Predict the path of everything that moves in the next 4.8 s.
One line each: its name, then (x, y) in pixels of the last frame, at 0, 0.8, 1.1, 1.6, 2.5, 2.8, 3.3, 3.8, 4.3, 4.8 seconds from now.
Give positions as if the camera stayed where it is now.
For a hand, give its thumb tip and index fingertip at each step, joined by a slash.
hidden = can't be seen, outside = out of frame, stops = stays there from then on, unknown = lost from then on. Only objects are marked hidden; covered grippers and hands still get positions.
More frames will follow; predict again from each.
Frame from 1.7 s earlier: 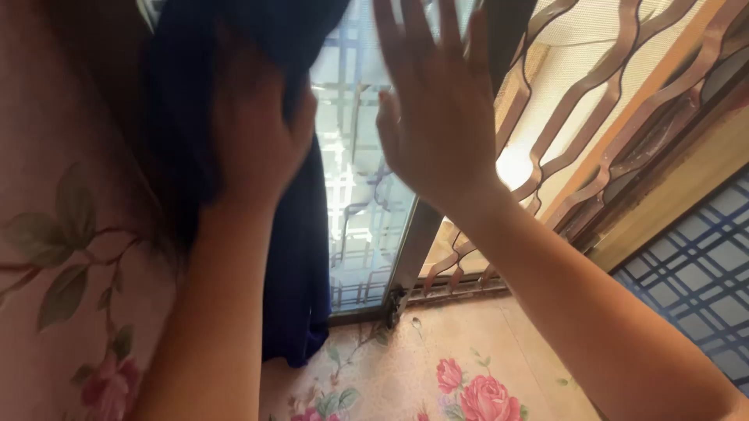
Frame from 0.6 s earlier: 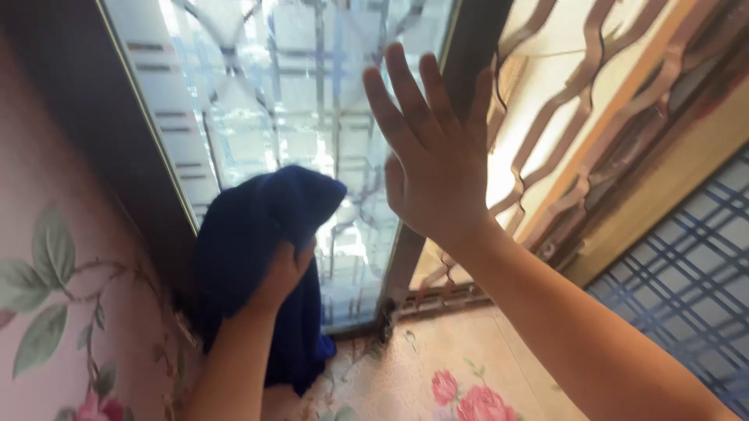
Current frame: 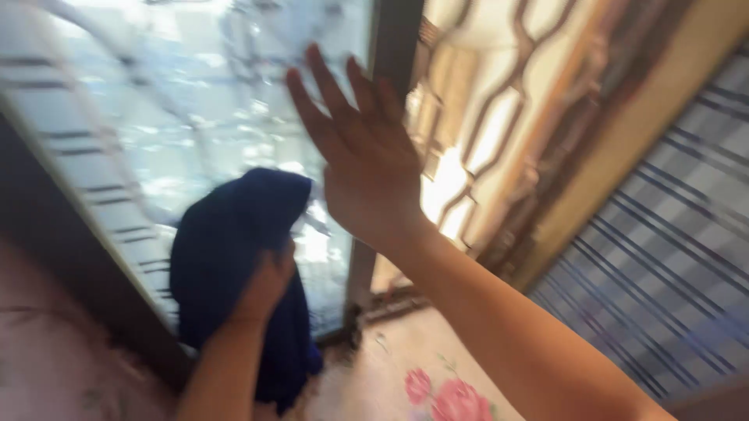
dark blue cloth: (243, 269) (250, 228) (175, 186) (241, 244) (252, 257) (255, 289) (210, 251) (243, 268) (269, 331) (262, 341)
left hand: (292, 239)/(274, 212) (294, 197)/(273, 158) (229, 137)/(181, 145) (287, 212)/(269, 183) (296, 244)/(284, 210) (281, 272)/(267, 236) (247, 221)/(207, 206) (275, 251)/(261, 239) (298, 326)/(306, 320) (277, 350)/(286, 326)
right hand: (351, 142)/(296, 78) (372, 134)/(346, 74) (386, 166)/(374, 83) (402, 174)/(394, 111) (366, 162)/(322, 128) (368, 152)/(333, 109) (371, 189)/(414, 157) (349, 232)/(344, 201) (307, 308)/(275, 282) (307, 337)/(288, 320)

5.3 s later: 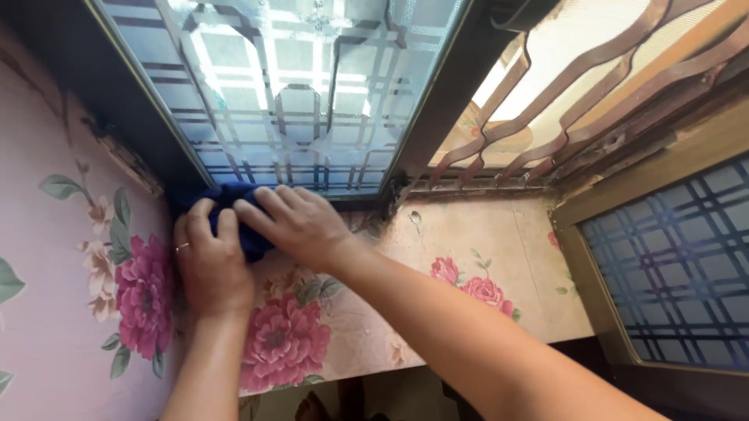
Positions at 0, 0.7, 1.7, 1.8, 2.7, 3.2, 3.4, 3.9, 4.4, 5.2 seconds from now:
dark blue cloth: (228, 216) (187, 151) (224, 186) (214, 145) (211, 5) (256, 231) (265, 231) (319, 146) (353, 176) (376, 100)
left hand: (229, 222)/(227, 209) (205, 178)/(174, 166) (208, 204)/(208, 186) (206, 147)/(195, 130) (201, 58)/outside (218, 245)/(179, 224) (237, 236)/(226, 218) (286, 162)/(287, 113) (326, 191)/(325, 131) (330, 98)/(336, 33)
right hand: (265, 224)/(239, 202) (228, 162)/(174, 140) (255, 185)/(222, 175) (263, 147)/(215, 118) (229, 20)/outside (266, 243)/(249, 239) (293, 235)/(276, 229) (350, 149)/(338, 113) (375, 156)/(391, 144) (445, 126)/(434, 51)

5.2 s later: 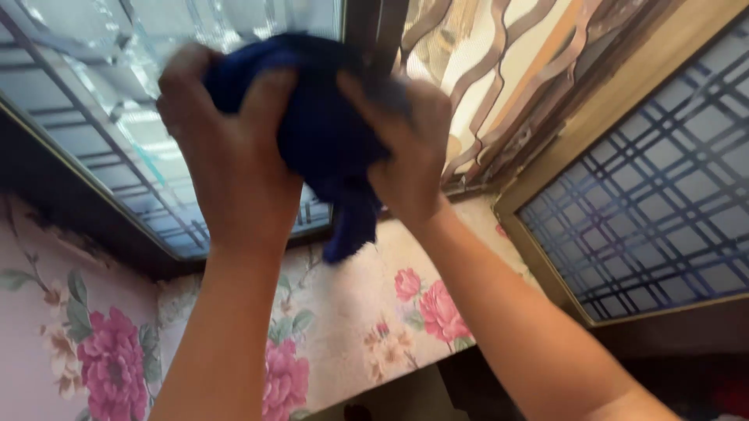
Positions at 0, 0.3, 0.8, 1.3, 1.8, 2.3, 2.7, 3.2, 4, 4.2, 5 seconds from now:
dark blue cloth: (316, 123) (305, 205) (190, 81) (180, 218) (191, 245) (225, 250) (258, 253) (233, 252) (287, 263) (294, 259) (411, 168)
left hand: (281, 126)/(276, 81) (264, 215)/(275, 169) (138, 62)/outside (139, 220)/(130, 196) (174, 258)/(167, 236) (183, 266)/(195, 237) (226, 259)/(228, 244) (200, 257)/(196, 240) (252, 280)/(257, 257) (293, 294)/(267, 260) (421, 30)/outside
right hand: (376, 134)/(350, 82) (358, 196)/(317, 173) (271, 98)/(223, 38) (214, 213)/(196, 204) (218, 238)/(204, 233) (256, 244)/(249, 239) (288, 246)/(275, 239) (271, 248)/(261, 243) (308, 246)/(290, 237) (330, 248)/(303, 232) (436, 138)/(428, 123)

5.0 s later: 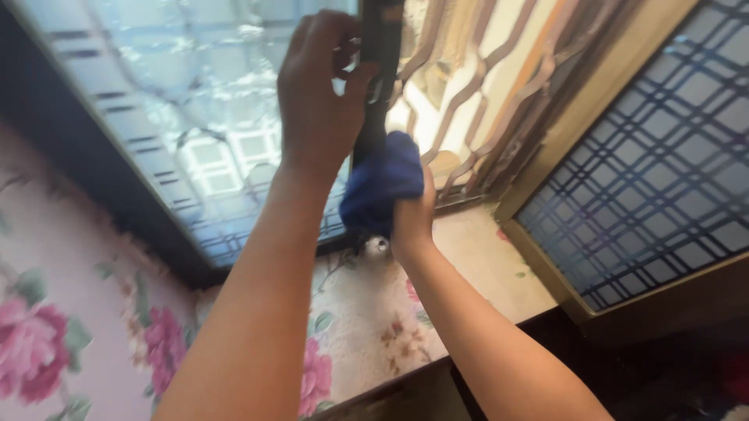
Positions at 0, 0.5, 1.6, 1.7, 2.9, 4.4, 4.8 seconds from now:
dark blue cloth: (383, 187) (380, 175) (461, 98) (446, 110) (421, 113) (398, 190) (412, 195)
left hand: (370, 66)/(358, 31) (343, 85)/(353, 47) (423, 52)/(402, 42) (416, 37)/(404, 31) (390, 61)/(376, 45) (355, 202)/(340, 204) (344, 199)/(338, 195)
right hand: (403, 159)/(397, 146) (406, 148)/(403, 136) (474, 60)/(473, 31) (457, 61)/(458, 36) (427, 71)/(419, 55) (395, 171)/(396, 160) (421, 172)/(418, 165)

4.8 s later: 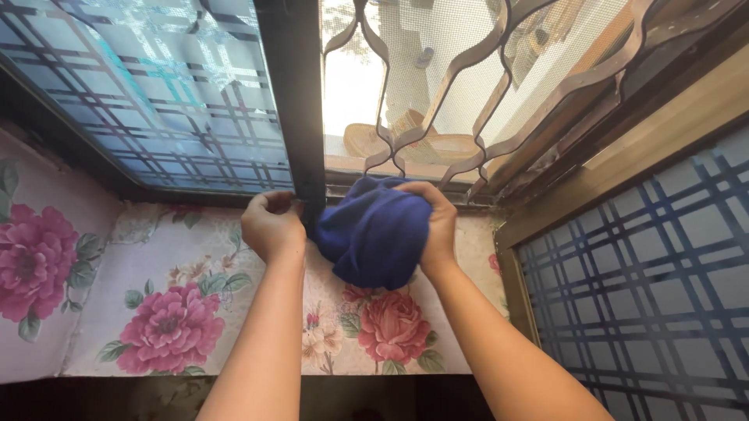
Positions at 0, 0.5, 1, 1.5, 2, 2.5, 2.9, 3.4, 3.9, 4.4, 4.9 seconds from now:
dark blue cloth: (374, 234) (332, 209) (336, 231) (347, 223) (344, 226) (347, 221) (342, 225) (343, 232) (347, 225) (344, 208) (350, 268)
window panel with plaid frosted glass: (164, 82) (164, 82) (164, 82) (164, 82) (164, 82) (164, 82) (164, 82) (164, 82) (164, 82) (164, 82) (160, 107)
left hand: (296, 204)/(287, 197) (284, 184)/(280, 178) (293, 197)/(289, 187) (310, 203)/(305, 218) (296, 204)/(297, 205) (297, 193)/(297, 196) (296, 206)/(293, 200) (313, 213)/(306, 206) (317, 210)/(310, 210) (294, 205)/(287, 205) (294, 244)/(286, 235)
right hand: (399, 205)/(397, 194) (324, 180)/(331, 147) (327, 192)/(327, 167) (333, 194)/(337, 163) (329, 194)/(335, 160) (339, 189)/(341, 159) (334, 186)/(331, 157) (351, 191)/(348, 169) (350, 188)/(352, 164) (344, 173)/(344, 142) (343, 233)/(339, 203)

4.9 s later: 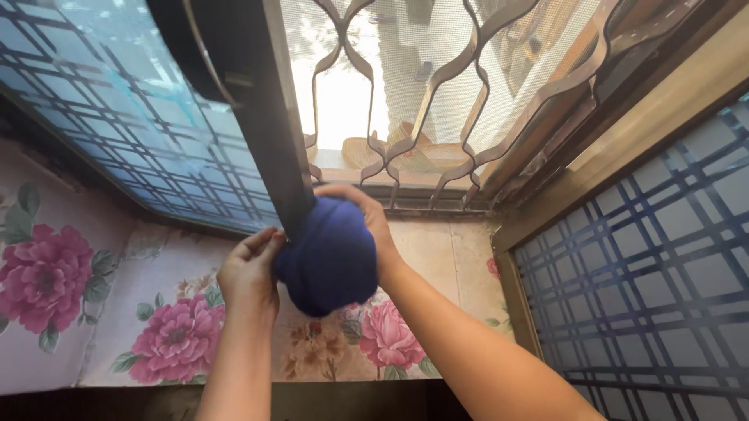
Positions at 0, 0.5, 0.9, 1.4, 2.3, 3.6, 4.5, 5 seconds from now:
dark blue cloth: (328, 255) (295, 279) (245, 312) (159, 354) outside hidden hidden hidden
window panel with plaid frosted glass: (152, 105) (77, 151) (12, 171) outside outside hidden hidden hidden
left hand: (278, 236)/(271, 228) (233, 262)/(221, 257) (170, 272)/(193, 270) outside/(54, 309) outside unknown
right hand: (321, 223)/(318, 196) (277, 221)/(268, 203) (215, 258)/(195, 238) (142, 294)/(148, 292) outside/(15, 258) unknown

